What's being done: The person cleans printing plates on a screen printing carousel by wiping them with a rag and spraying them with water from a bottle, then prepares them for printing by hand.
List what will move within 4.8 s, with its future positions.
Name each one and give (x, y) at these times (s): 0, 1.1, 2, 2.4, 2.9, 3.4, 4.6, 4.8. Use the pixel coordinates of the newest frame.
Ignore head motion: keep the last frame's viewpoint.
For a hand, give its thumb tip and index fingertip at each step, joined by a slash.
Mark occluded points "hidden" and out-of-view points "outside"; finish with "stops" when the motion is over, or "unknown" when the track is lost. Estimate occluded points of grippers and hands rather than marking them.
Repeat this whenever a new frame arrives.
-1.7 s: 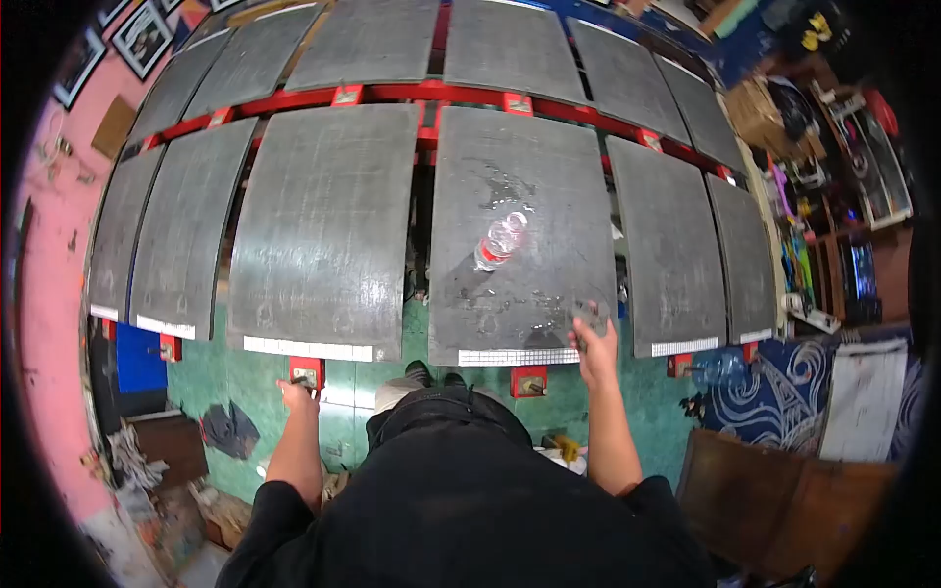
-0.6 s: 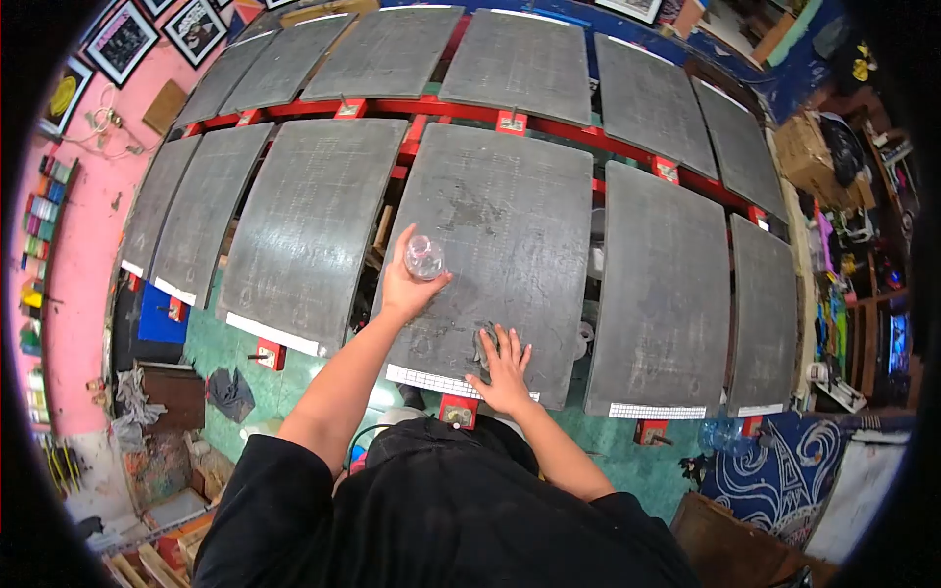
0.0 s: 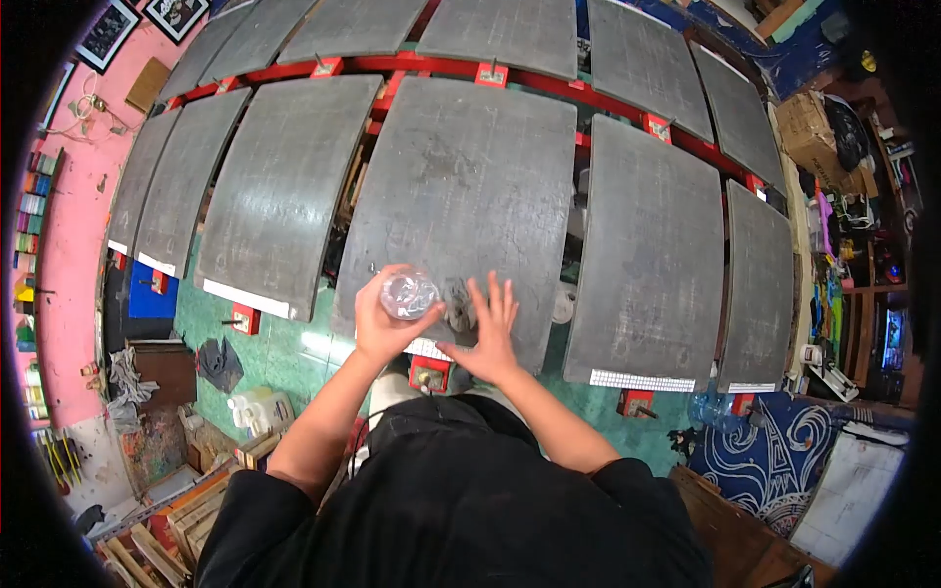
clear plastic water bottle with red label: (409, 297) (537, 273) (547, 265) (550, 264) (553, 262) (647, 279) (687, 286) (687, 286)
crumpled grey rag: (459, 306) (459, 306) (459, 306) (459, 306) (459, 306) (459, 306) (497, 232) hidden
left hand: (439, 307)/(415, 279) (380, 394)/(376, 382) (388, 403)/(382, 391) (369, 443)/(365, 439) (380, 414)/(375, 406) (362, 424)/(357, 417) (316, 327)/(335, 339) (317, 325)/(335, 338)
right hand: (440, 347)/(473, 280) (537, 303)/(550, 273) (553, 298)/(563, 266) (556, 296)/(566, 272) (556, 294)/(567, 266) (616, 269)/(640, 263) (482, 263)/(477, 240) (489, 197)/(494, 175)

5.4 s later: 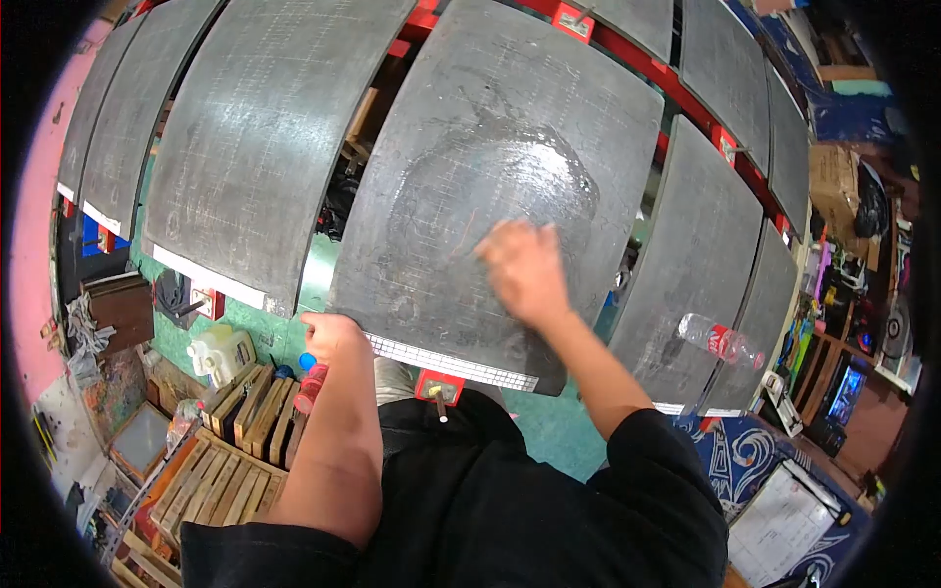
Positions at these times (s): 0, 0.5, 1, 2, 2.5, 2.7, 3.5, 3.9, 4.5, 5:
left hand: (301, 317)/(321, 327) (302, 316)/(322, 322) (303, 312)/(322, 319) (305, 310)/(320, 316) (308, 306)/(325, 307) stops
right hand: (498, 270)/(487, 244) (376, 309)/(360, 287) (478, 93)/(491, 72) (522, 313)/(518, 279) (543, 61)/(565, 48) (434, 200)/(422, 169) (383, 141)/(373, 107) (504, 36)/(509, 24) (515, 47)/(517, 33) (614, 156)/(625, 133)

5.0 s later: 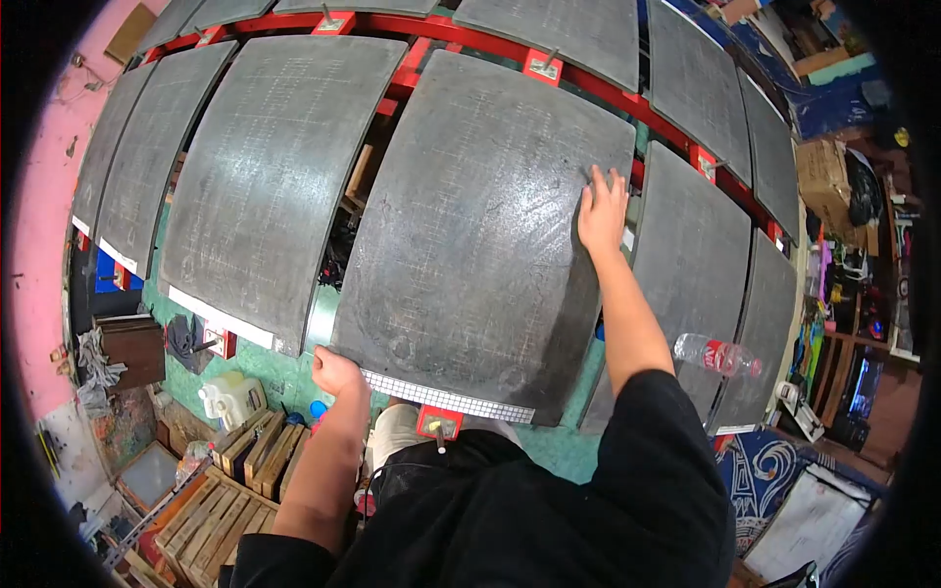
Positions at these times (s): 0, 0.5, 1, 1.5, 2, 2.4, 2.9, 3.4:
crumpled grey rag: hidden (486, 376) (481, 378) (494, 370) (470, 303) (450, 248) (422, 278) (395, 307)
left hand: (313, 347)/(326, 350) (316, 340)/(331, 343) (442, 410)/(447, 376) (490, 388)/(505, 371) (546, 267)/(557, 241) (467, 226)/(484, 205) (428, 243)/(447, 226) (397, 307)/(417, 290)
right hand: (589, 190)/(597, 167) (479, 396)/(478, 364) (593, 414)/(614, 427) (630, 419)/(611, 423) stops

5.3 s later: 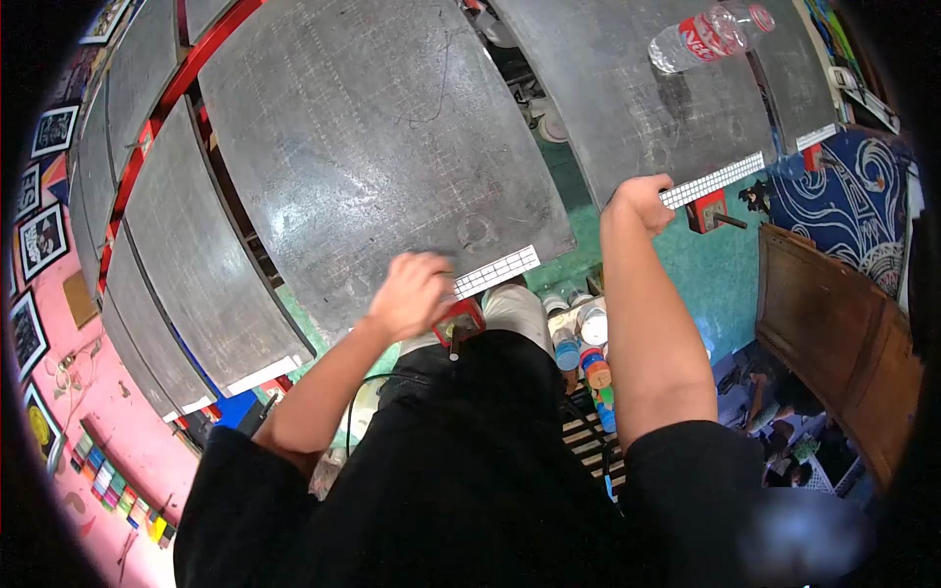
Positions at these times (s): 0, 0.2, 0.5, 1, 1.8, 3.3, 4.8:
left hand: (463, 297)/(464, 276) (502, 253)/(500, 237) (487, 275)/(488, 256) (491, 240)/(491, 233) (349, 268)/(339, 238) (285, 81)/(282, 56) (524, 210)/(546, 175)

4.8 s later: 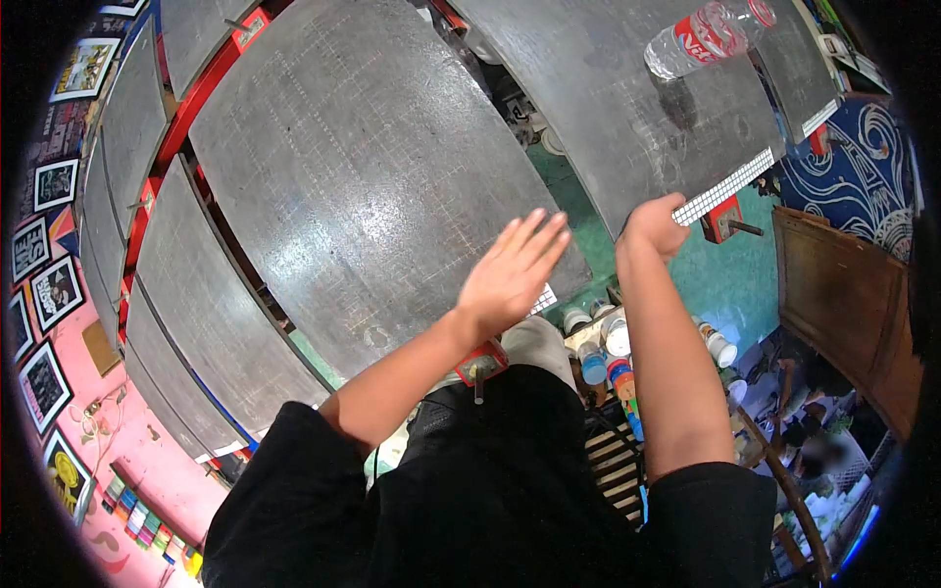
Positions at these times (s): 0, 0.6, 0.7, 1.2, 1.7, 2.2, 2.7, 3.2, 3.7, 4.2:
left hand: (535, 249)/(554, 211) (461, 322)/(476, 289) (387, 275)/(394, 239) (435, 286)/(453, 255) (373, 307)/(373, 275) (248, 123)/(240, 106) (239, 148)/(227, 129) (235, 123)/(225, 107) (227, 121)/(216, 109) (418, 149)/(417, 105)
right hand: (681, 198)/(669, 225) (680, 200)/(669, 224) (680, 200)/(669, 224) (679, 200)/(669, 223) (677, 200)/(662, 220) (680, 194)/(667, 220) (682, 196)/(675, 206) (686, 200)/(673, 216) stops

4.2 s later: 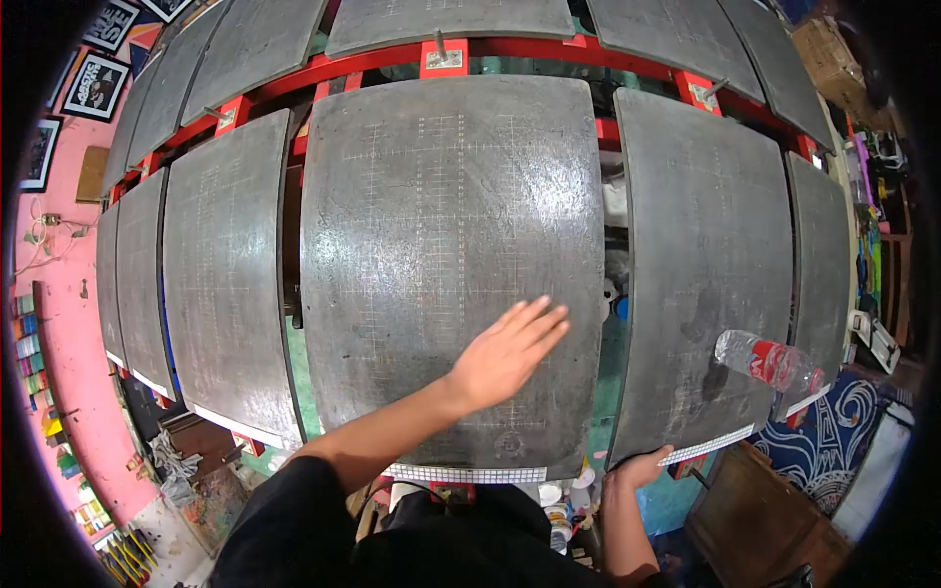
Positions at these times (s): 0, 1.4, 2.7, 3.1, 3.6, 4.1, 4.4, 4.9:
crumpled grey rag: hidden hidden hidden hidden hidden hidden (417, 208) (383, 260)
left hand: (532, 333)/(557, 298) (546, 101)/(549, 78) (579, 247)/(606, 223) (563, 441)/(597, 425) (568, 453)/(602, 441) (558, 459)/(592, 448) (427, 221)/(436, 188) (359, 268)/(373, 240)

